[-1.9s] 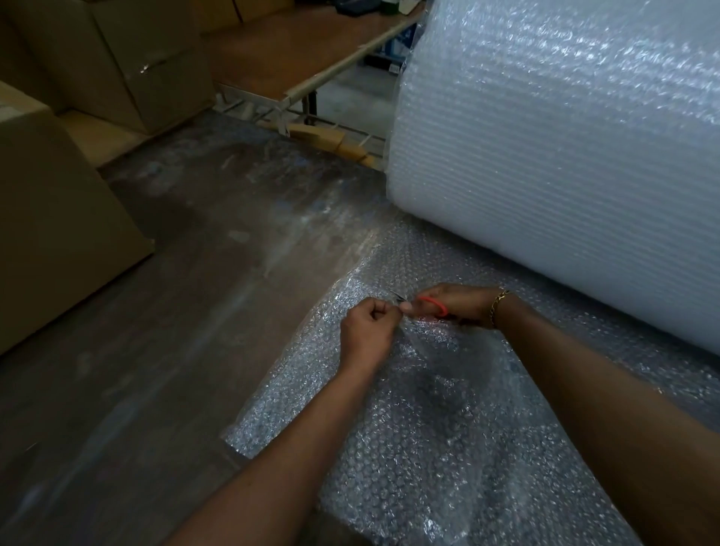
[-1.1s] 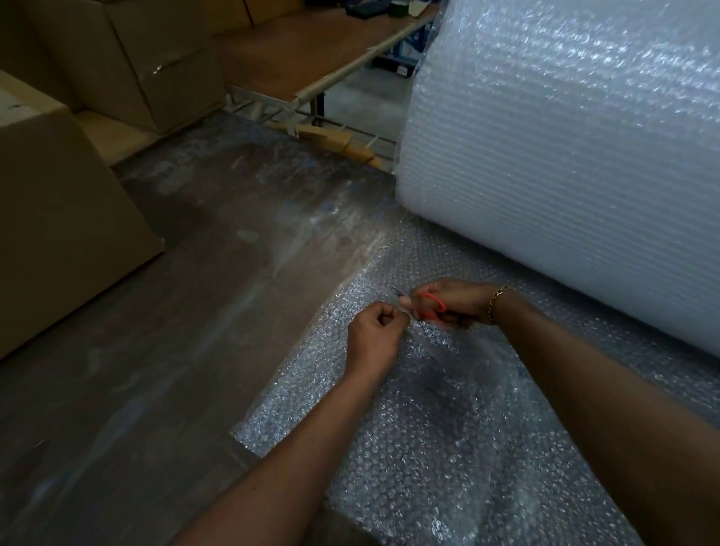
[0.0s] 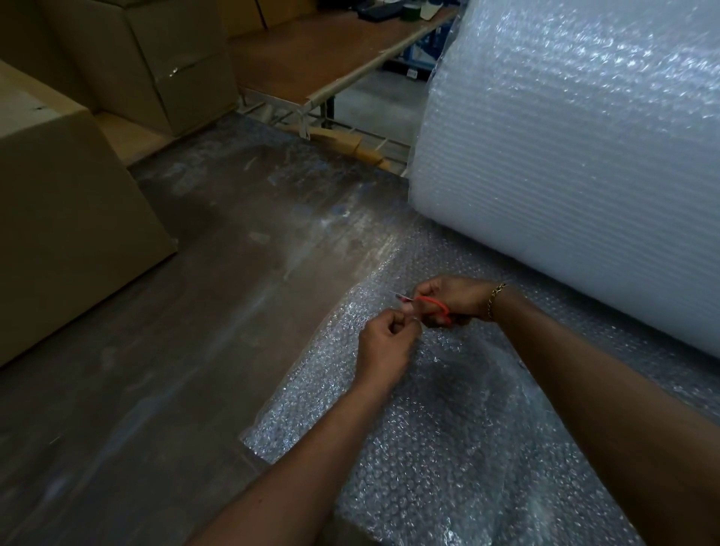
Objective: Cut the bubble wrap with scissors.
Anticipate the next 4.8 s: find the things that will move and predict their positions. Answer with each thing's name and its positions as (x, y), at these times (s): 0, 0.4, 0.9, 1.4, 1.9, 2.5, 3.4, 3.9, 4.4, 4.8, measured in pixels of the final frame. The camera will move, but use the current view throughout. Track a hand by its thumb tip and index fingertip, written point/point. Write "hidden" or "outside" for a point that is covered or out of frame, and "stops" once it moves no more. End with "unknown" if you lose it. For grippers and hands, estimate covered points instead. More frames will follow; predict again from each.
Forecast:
red-handled scissors: (424, 306) (421, 305) (414, 303) (412, 299) (407, 298) (404, 295) (396, 291) (392, 288) (412, 296) (426, 336)
square bubble wrap piece: (391, 418) (391, 416) (390, 414) (391, 412) (389, 399) (386, 398) (384, 398) (384, 398) (387, 406) (387, 438)
left hand: (416, 321)/(414, 329) (416, 321)/(416, 328) (415, 324)/(416, 332) (398, 320)/(398, 326) (361, 278)/(355, 286) (372, 286)/(364, 288) (369, 288)/(369, 289) (369, 295)/(369, 293) (361, 291)/(356, 294) (407, 308)/(412, 339)
right hand: (397, 303)/(417, 313) (393, 305)/(411, 312) (386, 301)/(408, 307) (381, 300)/(407, 302) (381, 301)/(400, 302) (382, 295)/(396, 302) (373, 294)/(391, 300) (369, 294)/(388, 295) (384, 312)/(409, 304) (407, 352)/(435, 325)

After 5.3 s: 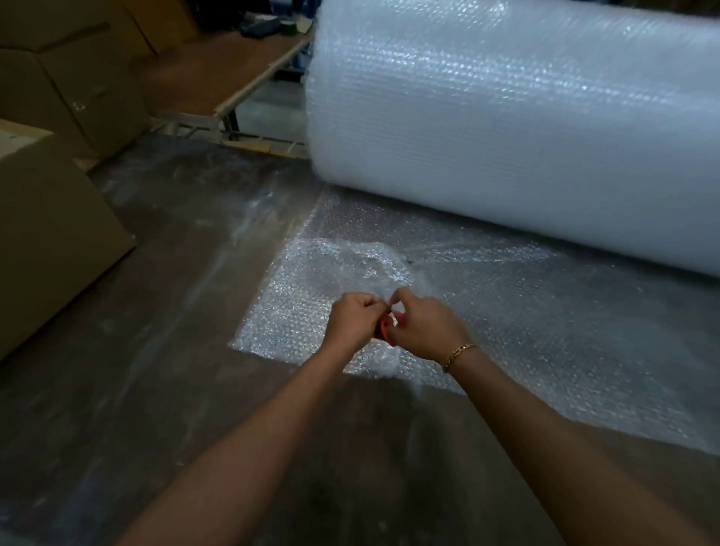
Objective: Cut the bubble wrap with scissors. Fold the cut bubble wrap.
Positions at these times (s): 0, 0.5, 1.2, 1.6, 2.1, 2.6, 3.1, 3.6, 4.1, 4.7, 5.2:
red-handled scissors: (389, 323) (465, 425) (468, 456) stops
square bubble wrap piece: (326, 302) (326, 302) (326, 302) (326, 302) (333, 303) (337, 303) (332, 302) (338, 293) (353, 310) (378, 423) (381, 406)
left hand: (388, 305)/(388, 323) (448, 400)/(441, 406) (348, 374)/(351, 356) (340, 381)/(343, 349) (342, 327)/(344, 305) (344, 305)/(345, 296) (344, 271)/(362, 221) (312, 251)/(323, 220) (311, 283)/(309, 274) (330, 368)/(325, 362) (319, 295)/(318, 293)
right hand: (379, 324)/(391, 304) (471, 432)/(472, 430) (403, 399)/(398, 369) (389, 361)/(386, 361) (400, 310)/(412, 302) (406, 271)/(410, 259) (374, 276)/(376, 260) (396, 255)/(408, 244) (434, 283)/(452, 275) (477, 381)/(493, 365) (395, 283)/(397, 269)

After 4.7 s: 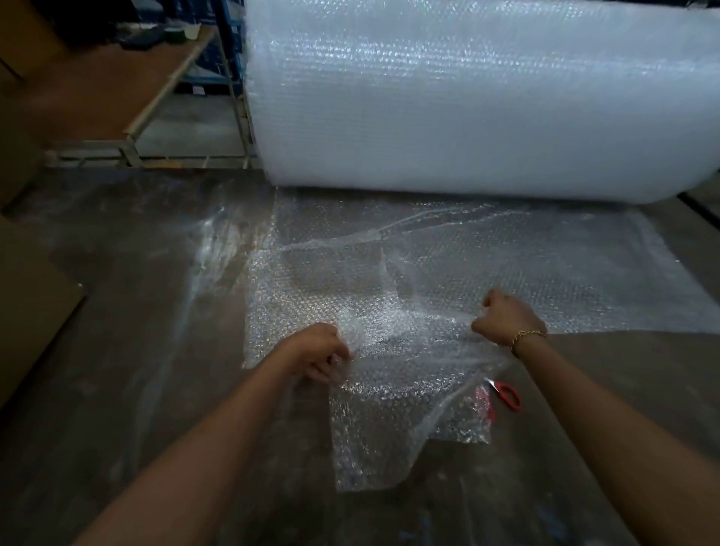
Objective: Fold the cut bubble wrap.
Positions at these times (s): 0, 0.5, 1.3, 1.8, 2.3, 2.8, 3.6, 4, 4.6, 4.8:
square bubble wrap piece: (411, 388) (408, 373) stops
square bubble wrap piece: (321, 287) (328, 290) (319, 263) (357, 205) (420, 183) (669, 268) outside outside outside outside
left hand: (347, 357)/(340, 353) (313, 293)/(311, 292) (281, 250)/(242, 238) (291, 197)/(282, 180) (327, 172)/(320, 156) (531, 216)/(546, 206) (634, 291)/(656, 285) (591, 272)/(619, 254) (621, 391)/(613, 385) (621, 443)/(640, 438)
right hand: (477, 327)/(484, 310) (378, 265)/(376, 252) (362, 216)/(351, 199) (427, 172)/(424, 147) (519, 172)/(525, 138) outside outside outside outside outside

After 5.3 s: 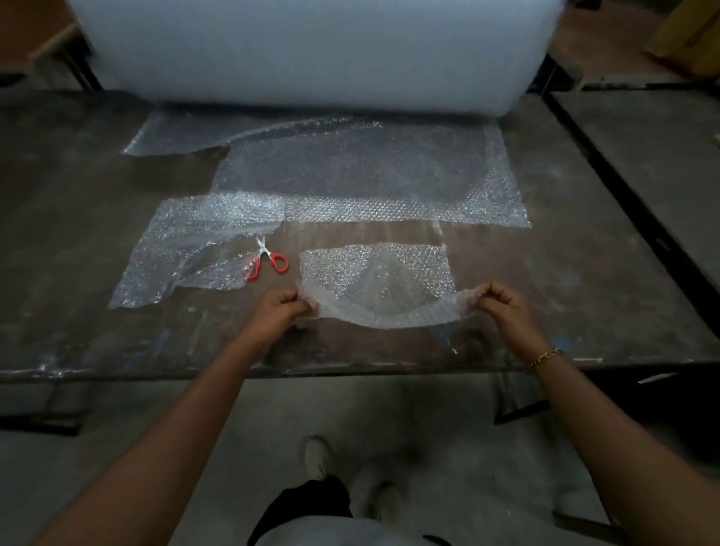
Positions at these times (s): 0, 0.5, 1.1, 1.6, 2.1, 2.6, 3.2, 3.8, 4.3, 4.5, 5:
square bubble wrap piece: (382, 287) (370, 271) (369, 269) (367, 267) (367, 267) (367, 267) (367, 267) (371, 269) (377, 277) (381, 287) (381, 291)
left hand: (313, 309)/(316, 309) (299, 281)/(298, 286) (303, 264)/(293, 274) (344, 257)/(341, 240) (350, 253)/(343, 230) (358, 274)/(349, 244) (357, 274)/(349, 244) (350, 253)/(340, 228) (348, 279)/(341, 272) (352, 276)/(345, 271) (332, 264)/(323, 258)
right hand: (475, 304)/(472, 304) (449, 250)/(447, 252) (440, 255)/(440, 261) (381, 258)/(393, 242) (380, 266)/(395, 241) (375, 271)/(392, 243) (405, 269)/(430, 247) (400, 266)/(401, 245) (416, 284)/(430, 283) (431, 307)/(441, 309) (406, 295)/(417, 279)

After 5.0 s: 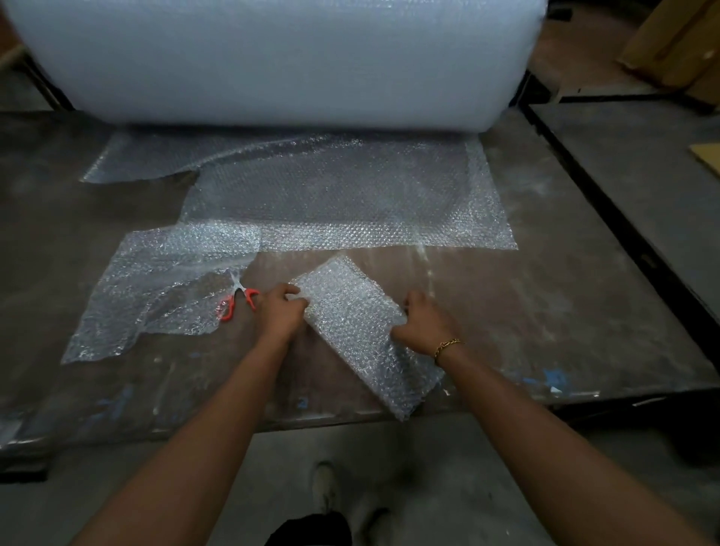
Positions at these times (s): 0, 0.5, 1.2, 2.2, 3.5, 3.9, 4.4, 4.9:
square bubble wrap piece: (366, 332) (398, 309) (653, 292) outside outside outside outside hidden
left hand: (312, 300)/(303, 293) (334, 275)/(341, 256) (575, 236)/(594, 221) (708, 243)/(691, 229) (696, 253)/(667, 224) (614, 247)/(582, 219) (495, 238)/(461, 214) (284, 281)/(266, 258)
right hand: (393, 330)/(404, 311) (425, 309)/(428, 296) (678, 315)/(683, 297) outside outside (651, 264)/(657, 246) (543, 245)/(538, 232) (349, 276)/(351, 260)

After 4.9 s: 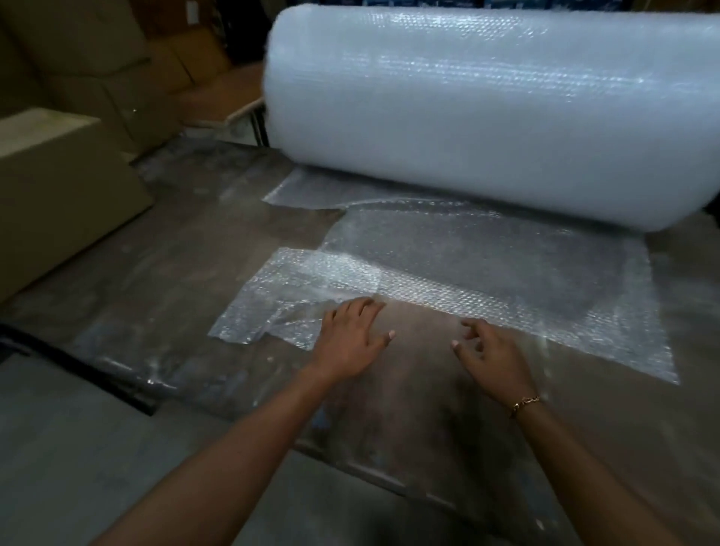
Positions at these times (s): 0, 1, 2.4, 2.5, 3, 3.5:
square bubble wrap piece: (295, 295) (303, 307) (378, 203) (379, 200) (382, 248) (375, 264)
left hand: (391, 330)/(380, 303) (281, 261)/(285, 257) (321, 161)/(334, 157) (322, 155)/(335, 149) (343, 198)/(357, 189) (347, 220)/(354, 210)
right hand: (453, 345)/(459, 329) (368, 279)/(373, 270) (461, 177)/(455, 168) (464, 171)/(458, 163) (443, 217)/(439, 206) (431, 238)/(434, 225)

